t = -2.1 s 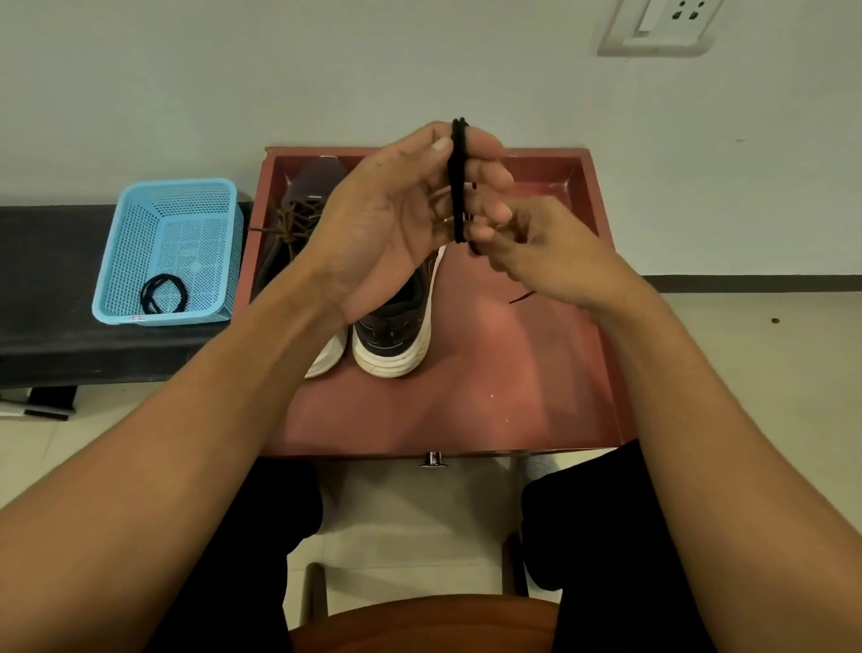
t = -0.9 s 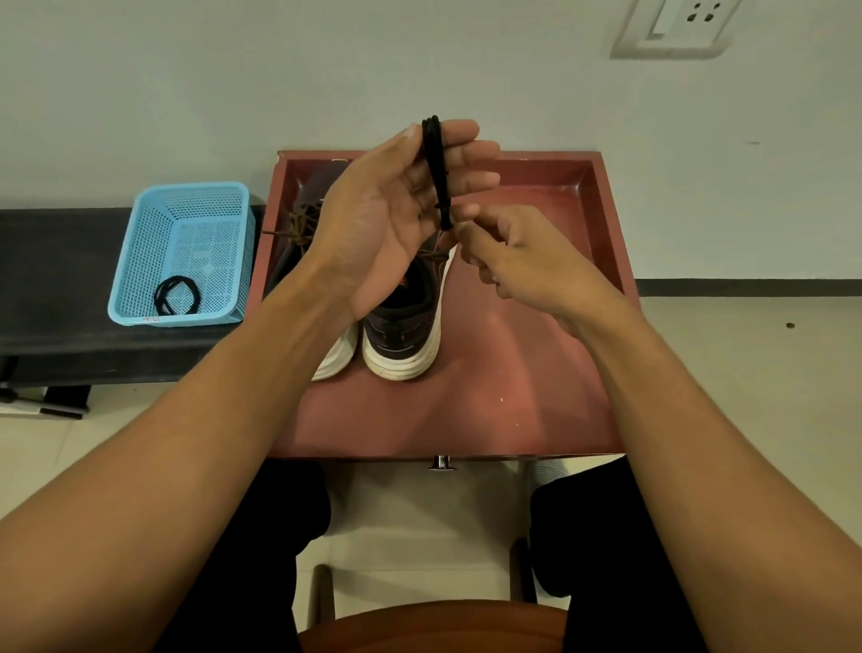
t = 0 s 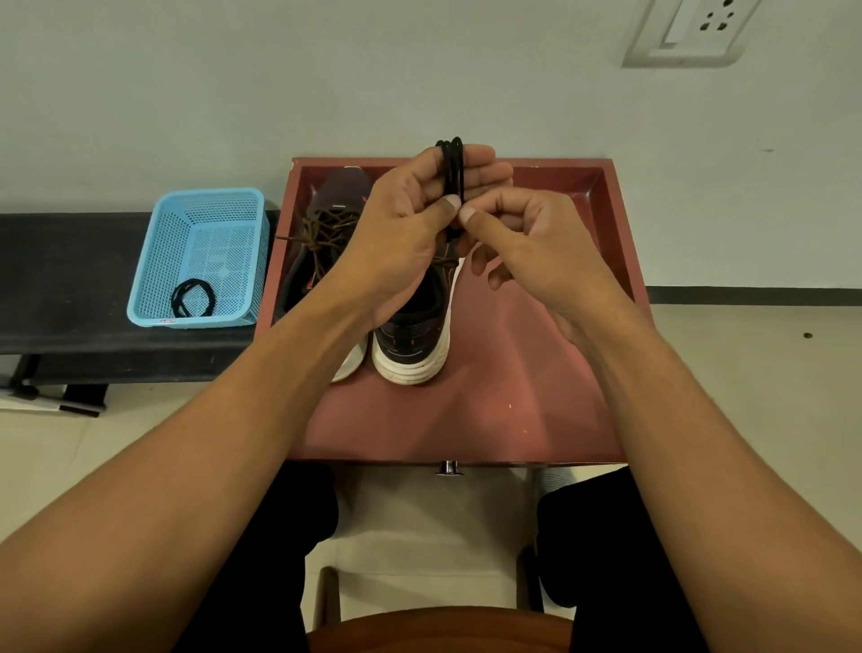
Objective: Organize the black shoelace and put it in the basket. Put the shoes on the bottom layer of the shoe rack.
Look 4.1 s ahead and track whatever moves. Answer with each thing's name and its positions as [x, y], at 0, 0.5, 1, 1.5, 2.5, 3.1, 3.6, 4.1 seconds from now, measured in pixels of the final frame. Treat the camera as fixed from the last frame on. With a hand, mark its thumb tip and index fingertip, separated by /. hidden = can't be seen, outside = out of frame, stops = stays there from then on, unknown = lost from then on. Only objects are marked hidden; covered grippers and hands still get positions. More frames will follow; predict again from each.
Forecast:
black shoelace: [453, 178] [383, 156] [271, 174] [147, 207] [229, 281] [236, 287] stops
dark sneaker with brown laces: [420, 299] [420, 299] [420, 299] [420, 299] [420, 299] [420, 299] [420, 299] [409, 273]
left hand: [447, 208]/[476, 170] [379, 203]/[396, 153] [298, 203]/[309, 213] [50, 230]/[86, 227] [201, 271]/[184, 262] [174, 270]/[167, 270] [246, 251]/[249, 232] [329, 305]/[312, 260]
right hand: [468, 215]/[459, 229] [387, 212]/[389, 177] [294, 225]/[285, 220] [171, 213]/[185, 208] [225, 273]/[218, 240] [220, 255]/[205, 239] [291, 235]/[299, 228] [374, 270]/[378, 248]

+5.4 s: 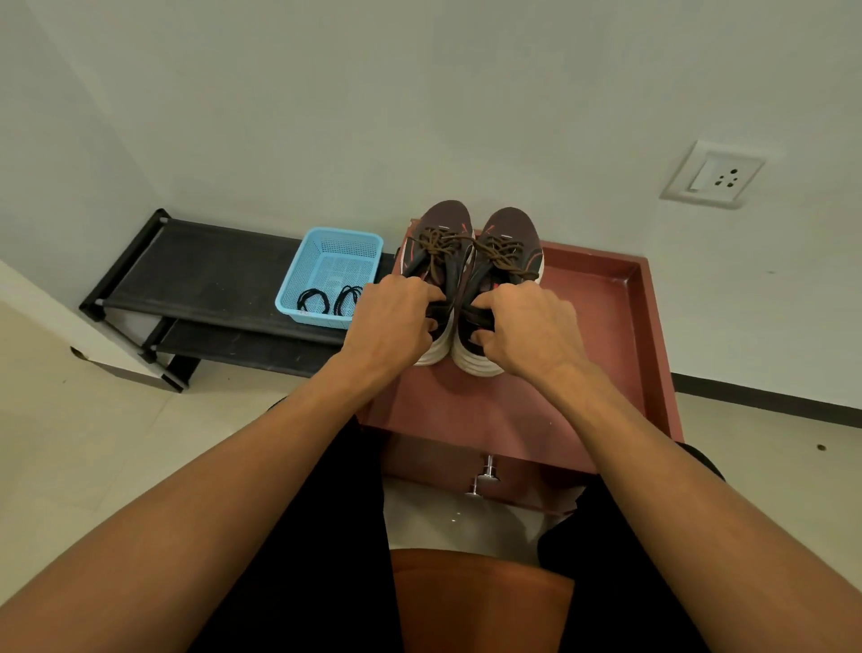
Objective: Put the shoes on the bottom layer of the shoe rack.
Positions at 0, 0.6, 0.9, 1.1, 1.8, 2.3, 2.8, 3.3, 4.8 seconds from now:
dark sneaker with brown laces: [434, 269] [186, 234] [73, 353] [52, 422] [153, 347] [173, 336] [176, 337] [178, 334] [167, 336]
dark sneaker with brown laces: [498, 273] [295, 232] [165, 339] [129, 389] [206, 346] [196, 338] [193, 335] [195, 331] [216, 340]
left hand: [426, 319]/[438, 305] [181, 306]/[204, 272] [48, 426]/[80, 384] [20, 487]/[57, 447] [142, 377]/[152, 354] [153, 345]/[164, 324] [159, 343]/[172, 321] [169, 346]/[169, 317] [168, 327]/[139, 294]
right hand: [480, 325]/[477, 312] [249, 314]/[254, 294] [106, 408]/[120, 386] [87, 447]/[99, 431] [210, 368]/[202, 357] [200, 340]/[196, 331] [198, 340]/[195, 330] [201, 349]/[198, 321] [171, 339]/[173, 290]

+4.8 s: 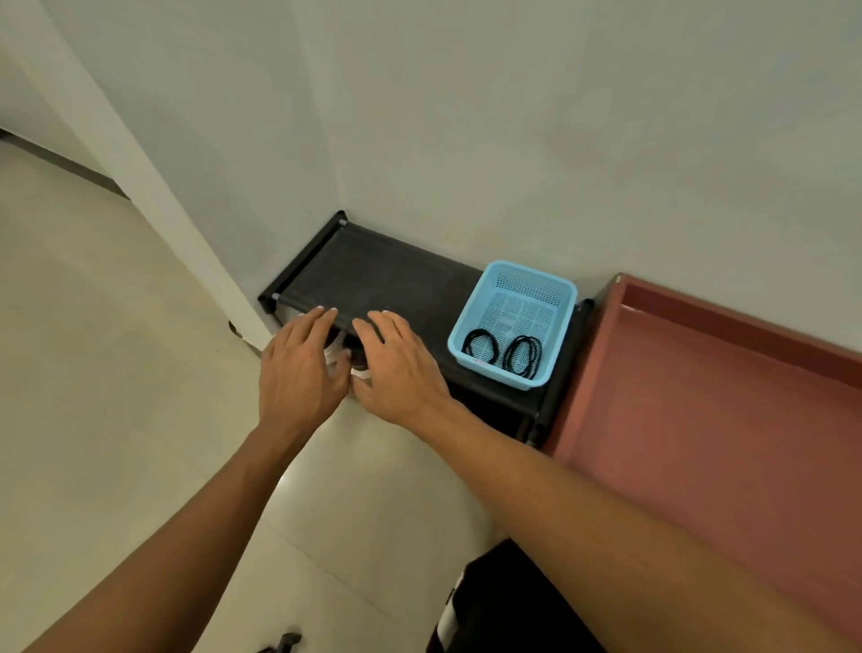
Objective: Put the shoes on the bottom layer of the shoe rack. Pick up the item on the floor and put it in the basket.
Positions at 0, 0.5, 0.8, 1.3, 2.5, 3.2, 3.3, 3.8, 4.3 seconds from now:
left hand: [350, 350]/[332, 309] [544, 343]/[518, 236] outside outside outside outside outside [337, 201]/[275, 157] [213, 572]/[178, 564]
right hand: [353, 368]/[365, 313] [597, 333]/[650, 233] outside outside outside outside outside [373, 186]/[375, 126] [235, 511]/[232, 475]

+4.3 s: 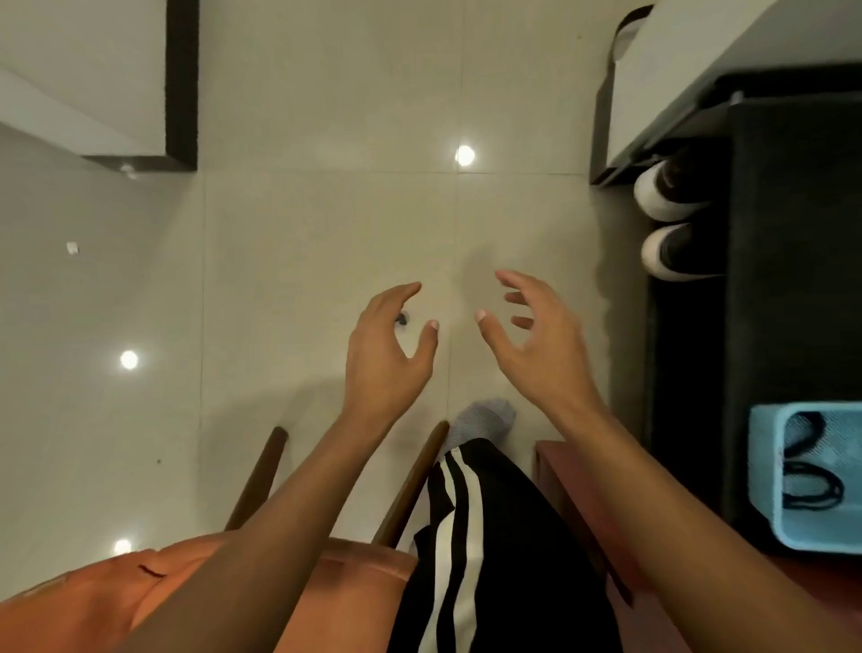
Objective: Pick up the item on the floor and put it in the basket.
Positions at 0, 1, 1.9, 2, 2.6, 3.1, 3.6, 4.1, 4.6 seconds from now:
black phone clamp mount: [401, 319] [378, 318] [546, 274] [648, 267] outside [858, 441] outside stops
left hand: [432, 321]/[418, 283] [367, 333]/[373, 320] [525, 277]/[543, 265] [615, 271]/[636, 258] outside [830, 426]/outside outside outside unknown
right hand: [481, 309]/[500, 270] [395, 340]/[387, 321] [581, 307]/[574, 270] [673, 309]/[675, 262] outside [860, 482]/outside outside outside unknown

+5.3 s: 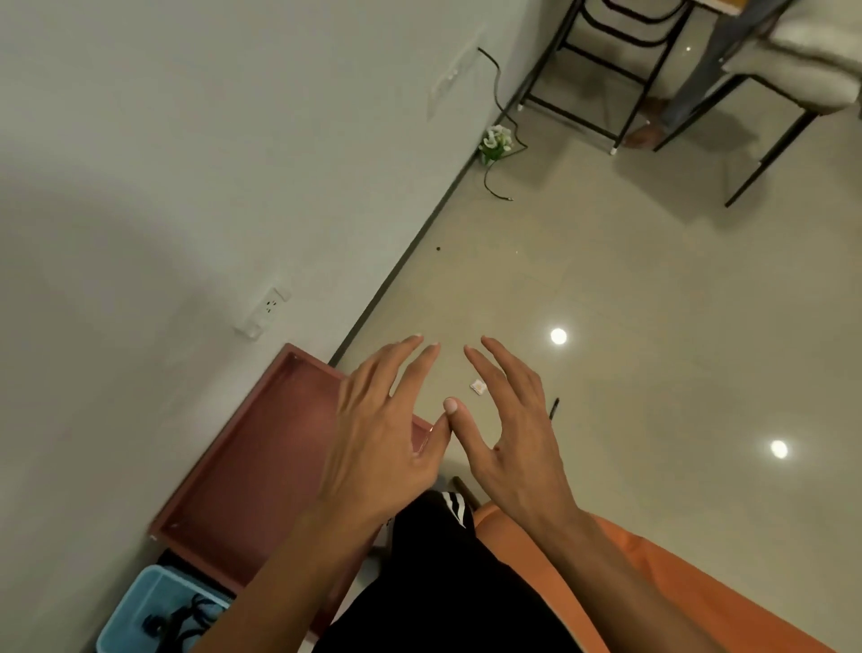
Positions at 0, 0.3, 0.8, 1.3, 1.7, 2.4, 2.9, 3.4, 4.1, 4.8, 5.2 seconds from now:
small white packet: [480, 386] [480, 386] [480, 386] [480, 386] hidden hidden [478, 405] [471, 395] [333, 387] [190, 561] [175, 624]
black and red marker pen: [554, 409] [554, 409] [554, 409] [554, 409] [553, 416] [533, 414] [513, 403] [496, 389] [329, 348] [136, 554] [113, 626]
left hand: [456, 409]/[442, 345] [518, 390]/[513, 348] [518, 398]/[518, 377] [491, 387]/[496, 374] [480, 399]/[495, 391] [467, 403]/[471, 401] [479, 402]/[481, 400] [475, 386]/[473, 382] [327, 371]/[319, 373] [154, 583]/[143, 591] [137, 650]/outside
right hand: [459, 400]/[477, 349] [527, 389]/[544, 355] [527, 404]/[541, 392] [545, 418]/[555, 416] [547, 426]/[552, 423] [529, 430]/[525, 426] [513, 423]/[510, 416] [501, 398]/[497, 392] [358, 358]/[350, 350] [172, 546]/[155, 543] [139, 610]/[122, 613]

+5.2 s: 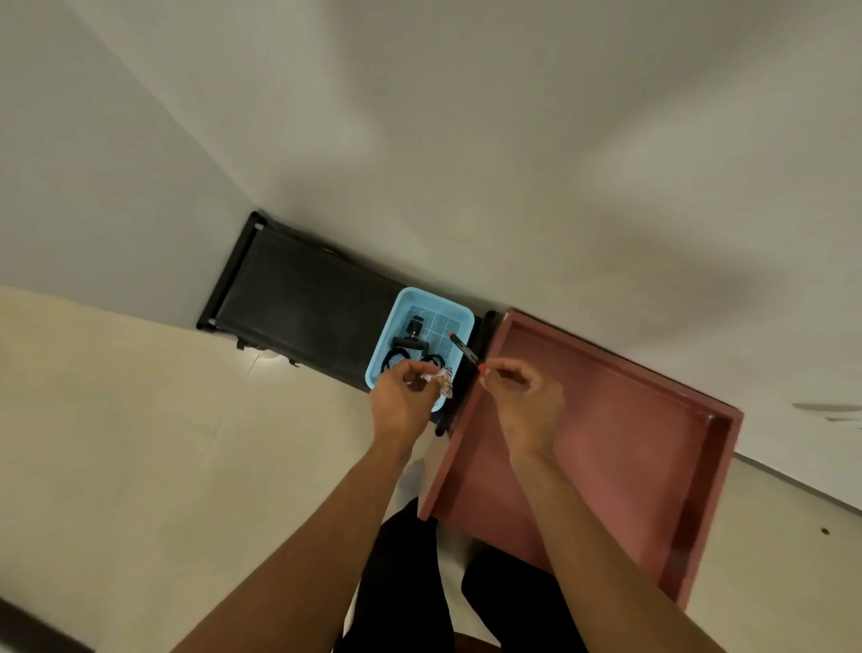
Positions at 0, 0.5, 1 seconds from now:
small white packet: [440, 382] [416, 362] [412, 361]
black and red marker pen: [469, 354] [434, 330] [423, 331]
left hand: [441, 377]/[435, 373] [416, 361]/[413, 357] [414, 360]/[407, 349]
right hand: [482, 372]/[484, 362] [444, 341]/[442, 336] [433, 355]/[427, 346]

